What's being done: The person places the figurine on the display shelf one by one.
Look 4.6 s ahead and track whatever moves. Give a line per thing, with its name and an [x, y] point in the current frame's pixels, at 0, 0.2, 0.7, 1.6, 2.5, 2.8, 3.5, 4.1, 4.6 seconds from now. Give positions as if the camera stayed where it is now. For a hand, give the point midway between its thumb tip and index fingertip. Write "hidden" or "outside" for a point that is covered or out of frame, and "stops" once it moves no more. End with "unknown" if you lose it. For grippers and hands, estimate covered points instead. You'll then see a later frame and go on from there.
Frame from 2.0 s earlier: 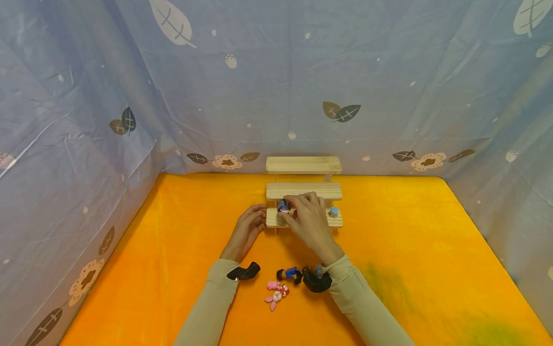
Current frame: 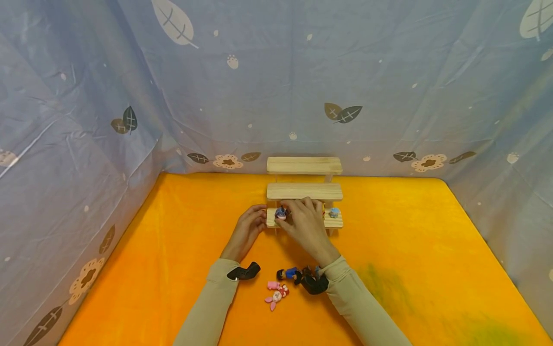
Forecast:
right hand: [279, 213] [279, 214] [278, 217] [278, 218] [287, 241] [290, 253] [288, 272] [287, 276] [288, 277]

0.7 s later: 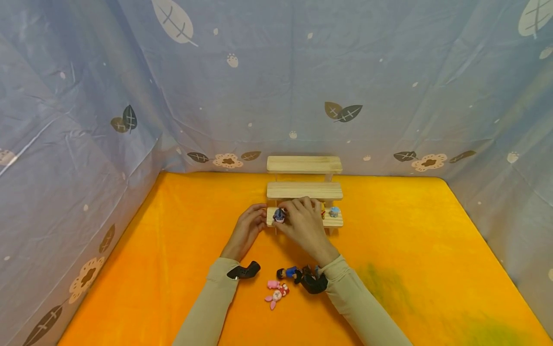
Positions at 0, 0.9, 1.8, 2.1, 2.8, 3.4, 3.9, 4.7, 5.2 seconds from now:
black-haired toy man in blue shirt: [290, 274] [290, 274] [290, 274] [290, 274] [290, 274] [290, 273] [290, 272] [289, 265] [288, 259]
right hand: [278, 216] [278, 217] [287, 240] [290, 252] [288, 271] [287, 276] [288, 276] [286, 269] [284, 264]

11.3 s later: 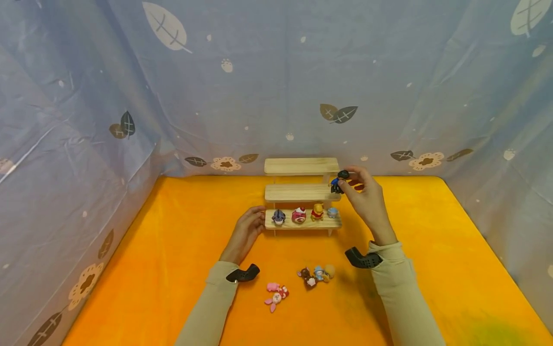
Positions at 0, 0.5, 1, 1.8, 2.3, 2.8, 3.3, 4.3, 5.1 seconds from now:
right hand: [344, 175] [340, 178] [336, 177] [340, 177] [342, 178] [342, 179] [337, 178] stops

